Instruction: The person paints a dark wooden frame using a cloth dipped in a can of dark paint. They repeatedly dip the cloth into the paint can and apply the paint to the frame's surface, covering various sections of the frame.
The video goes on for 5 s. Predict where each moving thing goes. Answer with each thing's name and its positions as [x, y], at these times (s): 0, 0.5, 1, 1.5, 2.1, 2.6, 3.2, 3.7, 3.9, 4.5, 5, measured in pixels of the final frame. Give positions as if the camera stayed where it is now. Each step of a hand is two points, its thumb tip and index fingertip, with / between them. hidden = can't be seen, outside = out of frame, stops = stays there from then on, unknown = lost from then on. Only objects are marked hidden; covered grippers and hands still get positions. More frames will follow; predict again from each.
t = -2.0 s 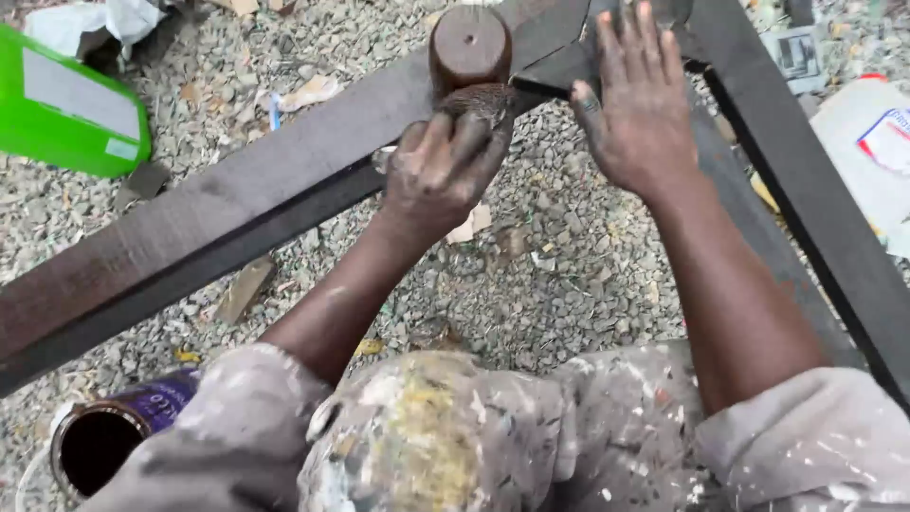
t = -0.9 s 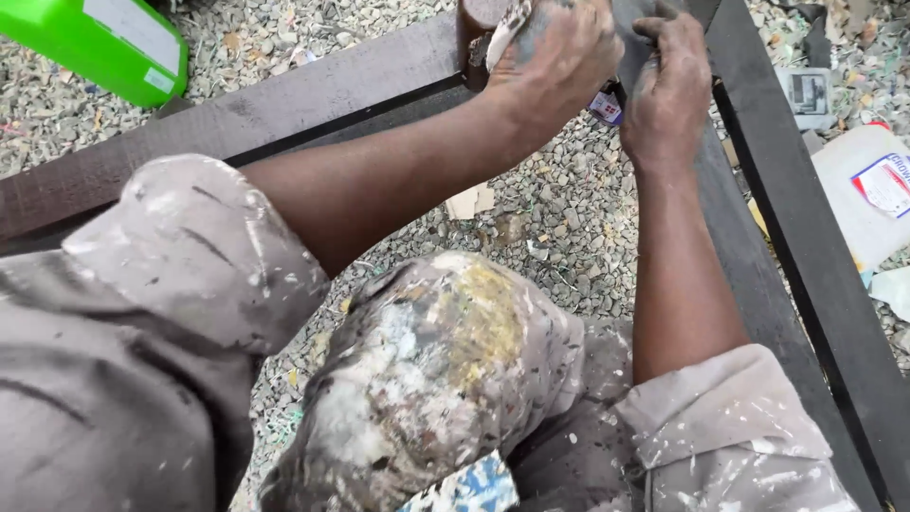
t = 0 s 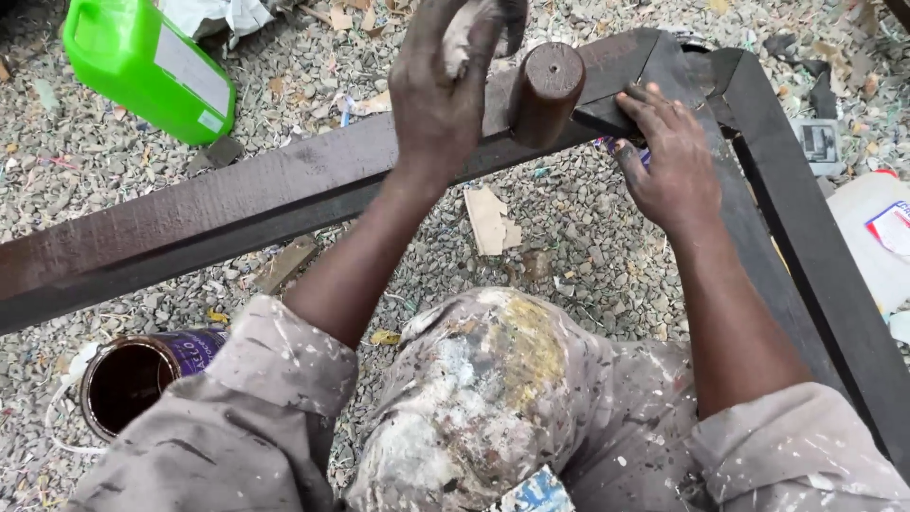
paint-soaked cloth: [476, 31] [543, 47] [594, 60] [509, 143] [459, 97] [497, 115] [526, 53] [539, 44] [570, 78] [551, 157] [191, 429]
left hand: [484, 27]/outside [555, 45]/[546, 27] [567, 68]/[573, 67] [512, 152]/[508, 141] [477, 107]/[472, 82] [468, 132]/[506, 111] [549, 48]/[542, 36] [542, 67]/[539, 32] [558, 108]/[590, 82] [556, 178]/[571, 142] [162, 430]/[146, 457]
right hand: [616, 150]/[624, 97] [619, 153]/[625, 98] [623, 151]/[626, 104] [631, 142]/[628, 99] [629, 143]/[624, 100] [623, 141]/[622, 94] [621, 145]/[622, 99] [628, 139]/[627, 97] [628, 140]/[629, 95] [637, 134]/[630, 98] [474, 247]/[463, 228]

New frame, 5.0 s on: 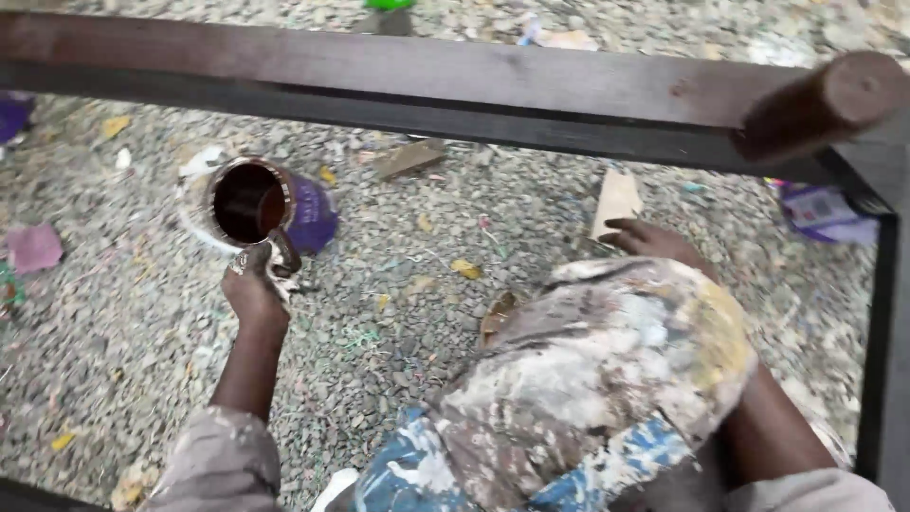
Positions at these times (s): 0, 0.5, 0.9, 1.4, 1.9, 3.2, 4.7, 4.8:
paint-soaked cloth: [277, 263] [302, 229] [416, 238] [620, 150] [473, 63] [587, 234] outside outside
purple can of dark paint: [270, 206] [269, 203] [477, 222] [559, 203] [566, 221] stops
left hand: [259, 253]/[234, 267] [305, 205]/[297, 204] [446, 220]/[427, 222] [644, 149]/[635, 135] [493, 66]/[462, 57] [606, 211]/[592, 211] outside outside
right hand: [620, 229]/[618, 206] [493, 249]/[477, 226] [527, 260]/[526, 214] [582, 265]/[583, 231] [700, 238]/[699, 207] [886, 270]/outside outside outside

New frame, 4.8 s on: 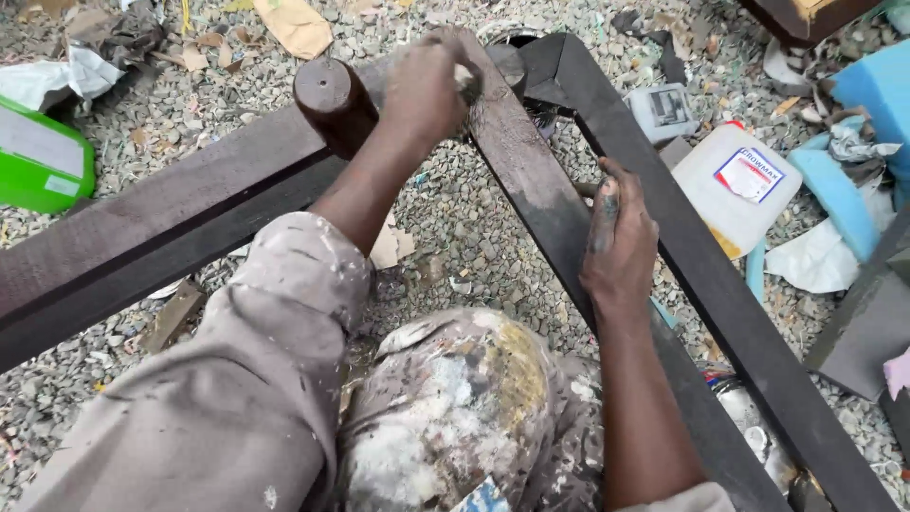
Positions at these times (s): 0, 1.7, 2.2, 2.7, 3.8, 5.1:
paint-soaked cloth: [464, 77] hidden [383, 86] hidden [425, 95] [318, 295]
right hand: [604, 185]/[600, 161] [589, 188]/[586, 169] [588, 186]/[591, 165] [596, 194]/[595, 171] [654, 207]/[661, 163] [601, 256]/[621, 208]

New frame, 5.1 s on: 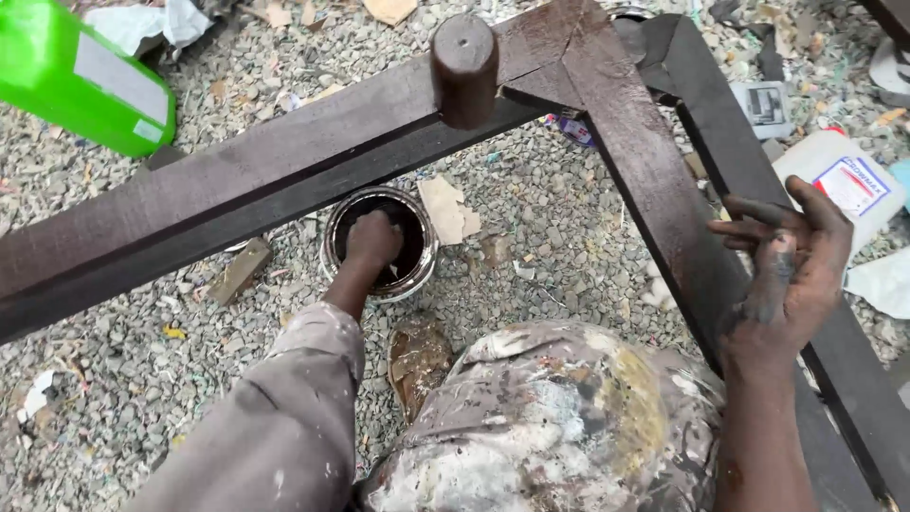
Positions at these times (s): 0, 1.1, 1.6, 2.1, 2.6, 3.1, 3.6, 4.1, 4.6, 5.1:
paint-soaked cloth: [390, 256] [757, 275] [787, 343] [620, 42] [745, 146] [707, 142] [659, 136] [664, 172] [685, 187] [776, 340]
left hand: [396, 233]/[387, 237] [773, 301]/[777, 295] [756, 348]/[779, 351] [680, 77]/[666, 63] [784, 207]/[780, 188] [741, 139]/[709, 152] [649, 159]/[670, 135] [675, 180]/[665, 155] [668, 210]/[678, 184] [754, 338]/[772, 323]
right hand: [781, 234]/[796, 187] [891, 428]/[848, 426] outside outside outside outside outside/[903, 415] outside outside outside

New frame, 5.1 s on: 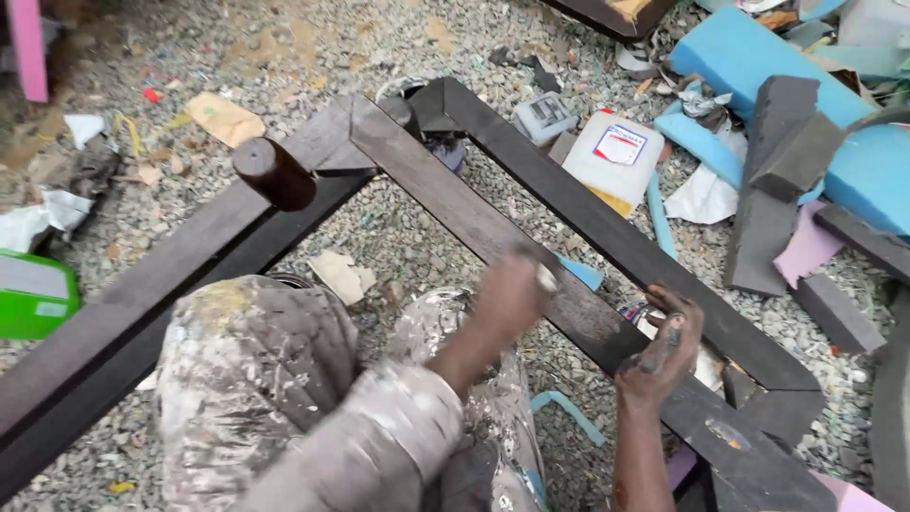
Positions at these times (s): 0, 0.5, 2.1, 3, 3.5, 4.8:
paint-soaked cloth: [542, 270] [385, 172] [285, 281] [682, 318] [655, 319] [529, 245]
left hand: [528, 275]/[536, 260] [396, 196]/[401, 183] [269, 269]/[298, 275] [702, 330]/[696, 320] [641, 343]/[676, 319] [520, 278]/[540, 243]
right hand: [673, 326]/[656, 290] [669, 317]/[652, 291] [641, 293]/[629, 301] [768, 399]/[771, 374] [846, 507]/[840, 503] outside/[874, 510]

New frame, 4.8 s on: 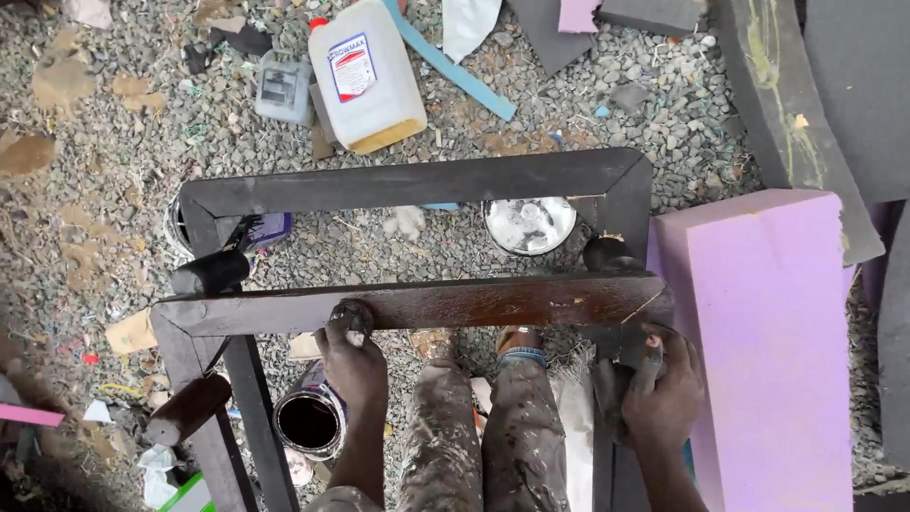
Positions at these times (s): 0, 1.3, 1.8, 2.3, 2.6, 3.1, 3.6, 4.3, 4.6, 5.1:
paint-soaked cloth: [351, 321] [494, 293] [569, 252] [623, 262] [659, 269] [540, 266] [507, 272] [465, 279] [301, 297] [476, 304]
left hand: [368, 344]/[355, 315] [495, 316]/[489, 278] [575, 263]/[572, 262] [540, 273]/[528, 275] [645, 267]/[651, 259] [544, 277]/[540, 270] [540, 265]/[529, 260] [463, 310]/[464, 283] [298, 323]/[294, 284] [464, 330]/[481, 312]
right hand: [659, 346]/[650, 327] [693, 343]/[703, 323] [707, 330]/[686, 325] [708, 326]/[685, 341] [709, 333]/[672, 337] [704, 327]/[674, 329] [588, 315]/[626, 296] [468, 278]/[477, 263] [478, 265]/[474, 240] [488, 301]/[480, 269]

